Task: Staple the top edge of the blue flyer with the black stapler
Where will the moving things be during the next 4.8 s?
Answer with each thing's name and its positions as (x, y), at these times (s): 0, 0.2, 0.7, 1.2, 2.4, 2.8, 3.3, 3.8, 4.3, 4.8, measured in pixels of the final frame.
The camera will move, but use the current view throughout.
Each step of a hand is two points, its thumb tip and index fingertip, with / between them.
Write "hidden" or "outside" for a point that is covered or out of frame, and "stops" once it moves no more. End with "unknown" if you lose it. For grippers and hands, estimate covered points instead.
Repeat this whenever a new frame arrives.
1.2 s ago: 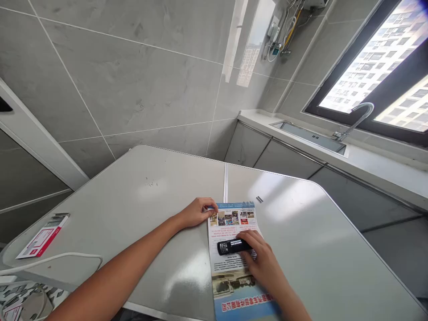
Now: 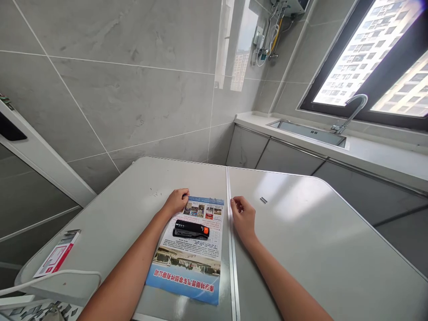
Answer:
small metal staple strips: (263, 200) (263, 200) (263, 200) (263, 200) (263, 200) (263, 200) (259, 202) (211, 187) (205, 190) (205, 190)
right hand: (234, 200)/(232, 205) (228, 202)/(227, 206) (225, 204)/(221, 201) (225, 204)/(225, 204) (218, 205)/(213, 201) (218, 198)/(214, 192) (263, 201)/(256, 200) (214, 188)/(207, 185) (236, 193)/(233, 192) (283, 208)/(287, 210)

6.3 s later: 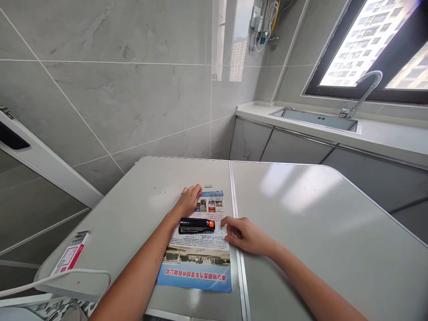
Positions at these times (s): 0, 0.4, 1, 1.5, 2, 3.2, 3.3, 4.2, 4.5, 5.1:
blue printed flyer: (197, 239) (202, 230) (205, 234) (222, 245) (223, 249) (245, 238) stops
black stapler with orange button: (197, 226) (197, 226) (197, 226) (197, 226) (197, 226) (197, 226) (197, 226) (236, 212) stops
left hand: (199, 191)/(201, 195) (199, 188)/(198, 193) (201, 190)/(201, 194) (216, 196)/(215, 201) (217, 202)/(220, 196) (219, 209)/(225, 205) (219, 209)/(226, 205) (219, 212)/(226, 205) (225, 218)/(226, 206) (226, 216)/(224, 209)
right hand: (229, 237)/(222, 229) (230, 231)/(225, 227) (231, 229)/(226, 229) (247, 229)/(247, 232) (248, 224)/(247, 223) (264, 217)/(263, 213) (263, 217)/(262, 214) (241, 217)/(238, 208) (239, 217)/(237, 206) (257, 206)/(271, 219)

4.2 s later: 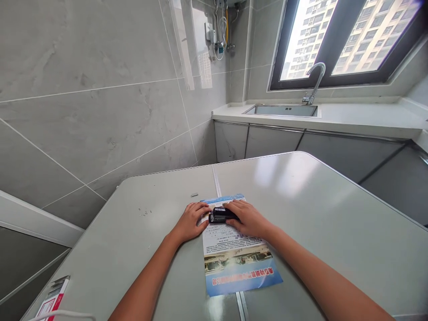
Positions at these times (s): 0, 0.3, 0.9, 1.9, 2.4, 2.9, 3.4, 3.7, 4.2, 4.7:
left hand: (207, 221)/(213, 212) (213, 225)/(213, 213) (214, 223)/(212, 216) (215, 223)/(210, 217) (206, 211)/(201, 197) (204, 211)/(206, 205) (198, 203)/(196, 198) (202, 207)/(200, 202) (208, 215)/(207, 208) (206, 214)/(207, 207)
right hand: (228, 221)/(223, 212) (225, 221)/(223, 210) (239, 206)/(255, 216) (227, 218)/(227, 211) (234, 212)/(224, 206) (234, 213)/(221, 214) (232, 222)/(229, 213) (227, 227)/(224, 215) (220, 232)/(208, 218) (222, 227)/(208, 218)

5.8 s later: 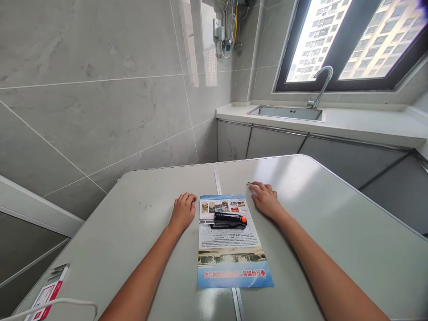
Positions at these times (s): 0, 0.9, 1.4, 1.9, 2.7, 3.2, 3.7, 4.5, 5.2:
black stapler with orange button: (229, 221) (229, 220) (229, 220) (230, 212) (229, 213) (229, 214) (229, 214) (228, 214) (224, 226)
left hand: (192, 202)/(198, 201) (195, 202)/(198, 200) (196, 200)/(201, 199) (202, 202)/(201, 201) (212, 214)/(210, 211) (212, 216)/(211, 215) (213, 218)/(211, 216) (208, 219)/(209, 219) (215, 227)/(212, 222)
right hand: (255, 194)/(248, 187) (236, 226)/(233, 217) (227, 227)/(220, 213) (230, 217)/(225, 205) (229, 219)/(224, 208) (229, 220)/(224, 208) (228, 220)/(223, 208) (228, 220)/(223, 208) (223, 231)/(217, 221)

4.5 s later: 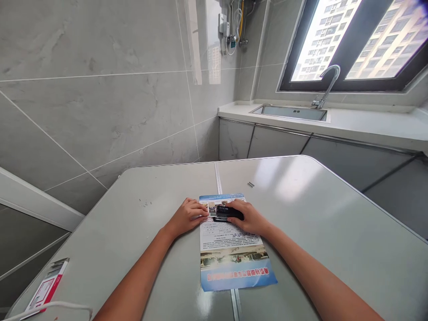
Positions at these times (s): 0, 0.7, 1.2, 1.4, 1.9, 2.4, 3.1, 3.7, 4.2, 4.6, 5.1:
black stapler with orange button: (228, 213) (224, 225) (246, 198) (264, 191) (267, 210) (265, 210) (263, 214) (257, 213) (257, 214) (258, 215) (267, 210)
left hand: (208, 217)/(209, 217) (215, 225)/(212, 221) (215, 217)/(216, 212) (220, 227)/(223, 212) (220, 228)/(224, 214) (221, 235)/(227, 222) (222, 239)/(229, 227) (223, 239)/(229, 227) (224, 239)/(229, 228) (224, 239)/(229, 228) (220, 237)/(227, 226)
right hand: (228, 218)/(224, 207) (223, 230)/(217, 220) (244, 198)/(242, 190) (261, 190)/(260, 184) (261, 209)/(256, 203) (259, 208)/(254, 204) (255, 213)/(245, 200) (253, 211)/(241, 201) (253, 211)/(242, 204) (255, 213)/(244, 207) (268, 208)/(261, 204)

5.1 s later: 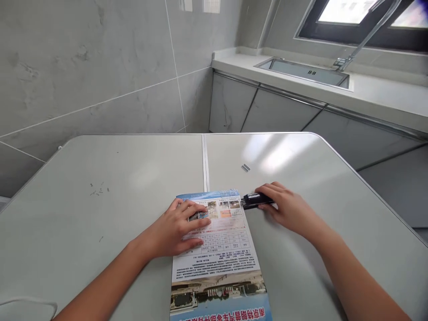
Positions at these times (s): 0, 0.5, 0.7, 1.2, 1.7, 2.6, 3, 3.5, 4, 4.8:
blue printed flyer: (215, 254) (215, 254) (215, 254) (255, 247) (261, 240) (261, 240) (261, 240) (259, 238) (257, 253) (164, 251)
black stapler with orange button: (259, 200) (244, 189) (212, 220) (243, 217) (253, 220) (253, 220) (253, 220) (250, 218) (242, 235) (157, 229)
left hand: (200, 240)/(210, 225) (199, 234)/(209, 217) (178, 202)/(184, 204) (127, 176)/(125, 200) (141, 178)/(135, 173) (129, 177)/(138, 183) (131, 177)/(139, 185) (138, 178)/(148, 187) (208, 217)/(215, 210) (144, 197)/(151, 198)
right hand: (263, 203)/(256, 197) (251, 198)/(251, 192) (220, 233)/(217, 225) (253, 236)/(250, 225) (280, 180)/(296, 190) (274, 183)/(286, 191) (274, 186)/(283, 193) (264, 237)/(246, 215) (253, 252)/(237, 237) (158, 251)/(154, 236)

